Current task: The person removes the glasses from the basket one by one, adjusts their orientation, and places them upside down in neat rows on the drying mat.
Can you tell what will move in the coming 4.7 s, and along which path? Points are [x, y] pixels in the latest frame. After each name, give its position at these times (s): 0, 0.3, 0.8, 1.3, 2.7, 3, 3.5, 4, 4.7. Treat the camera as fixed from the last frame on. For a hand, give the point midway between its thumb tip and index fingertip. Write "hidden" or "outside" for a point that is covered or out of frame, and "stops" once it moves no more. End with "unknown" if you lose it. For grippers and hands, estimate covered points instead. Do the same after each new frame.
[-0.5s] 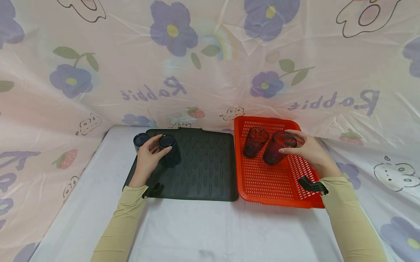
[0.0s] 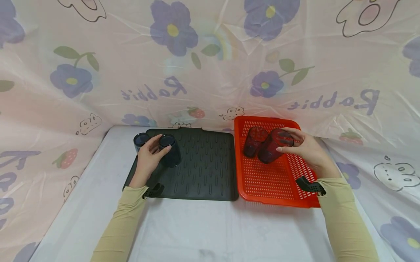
dark translucent glass: [274, 146] [274, 145] [270, 142] [258, 139] [230, 140] [227, 141] [223, 141] stops
left hand: [166, 141] [166, 140] [166, 140] [166, 140] [166, 141] [165, 142] [162, 143] [163, 147] [185, 147]
right hand: [282, 138] [283, 137] [279, 134] [270, 131] [242, 132] [238, 133] [236, 131] stops

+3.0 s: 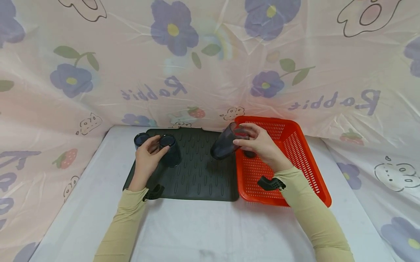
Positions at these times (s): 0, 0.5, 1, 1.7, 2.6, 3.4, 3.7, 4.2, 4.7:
dark translucent glass: [228, 141] [223, 141] [223, 140] [221, 139] [217, 140] [216, 142] [215, 143] [213, 143] [210, 143]
left hand: [165, 142] [162, 143] [164, 147] [185, 147] [196, 145] [204, 149] [204, 149] [200, 148] [196, 145]
right hand: [239, 133] [236, 131] [238, 130] [238, 129] [235, 130] [232, 132] [231, 133] [231, 135] [228, 139]

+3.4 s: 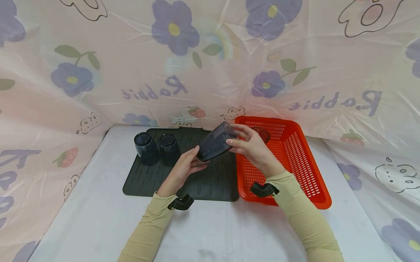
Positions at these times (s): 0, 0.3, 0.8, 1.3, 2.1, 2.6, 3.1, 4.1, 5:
dark translucent glass: [216, 142] [215, 143] [213, 143] [211, 143] [208, 144] [208, 145] [204, 147] [197, 151] [195, 154]
left hand: [205, 149] [204, 149] [201, 148] [197, 145] [196, 139] [193, 138] [191, 137] [191, 141] [196, 145]
right hand: [232, 132] [231, 133] [231, 135] [229, 139] [227, 144] [226, 146] [233, 139] [264, 130] [277, 132]

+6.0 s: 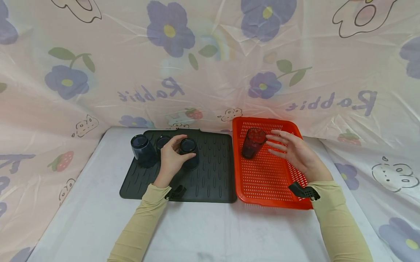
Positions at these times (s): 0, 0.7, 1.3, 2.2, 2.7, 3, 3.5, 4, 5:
right hand: [278, 132] [279, 131] [280, 128] [276, 125] [271, 126] [270, 126] [267, 128] [262, 132] [260, 137]

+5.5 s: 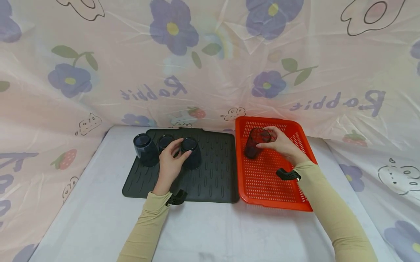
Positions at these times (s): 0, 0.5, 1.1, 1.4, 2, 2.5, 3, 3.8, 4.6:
dark translucent glass: [257, 143] [257, 144] [258, 147] [259, 146] [261, 141] [262, 135] [257, 132] [246, 129] [232, 134]
left hand: [188, 145] [189, 145] [191, 146] [190, 147] [188, 146] [188, 145] [188, 145] [189, 142] [192, 136]
right hand: [263, 137] [264, 138] [264, 140] [266, 138] [269, 133] [272, 128] [271, 125] [263, 123] [252, 127]

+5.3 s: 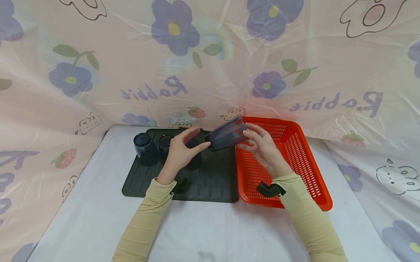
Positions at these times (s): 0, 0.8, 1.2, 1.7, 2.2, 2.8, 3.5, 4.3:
dark translucent glass: [226, 134] [224, 135] [222, 136] [218, 139] [215, 140] [215, 141] [218, 146] [219, 152]
left hand: [205, 135] [215, 142] [211, 141] [207, 137] [206, 133] [211, 135] [221, 139] [224, 146]
right hand: [246, 127] [242, 128] [240, 130] [235, 134] [236, 136] [257, 129] [265, 130] unknown

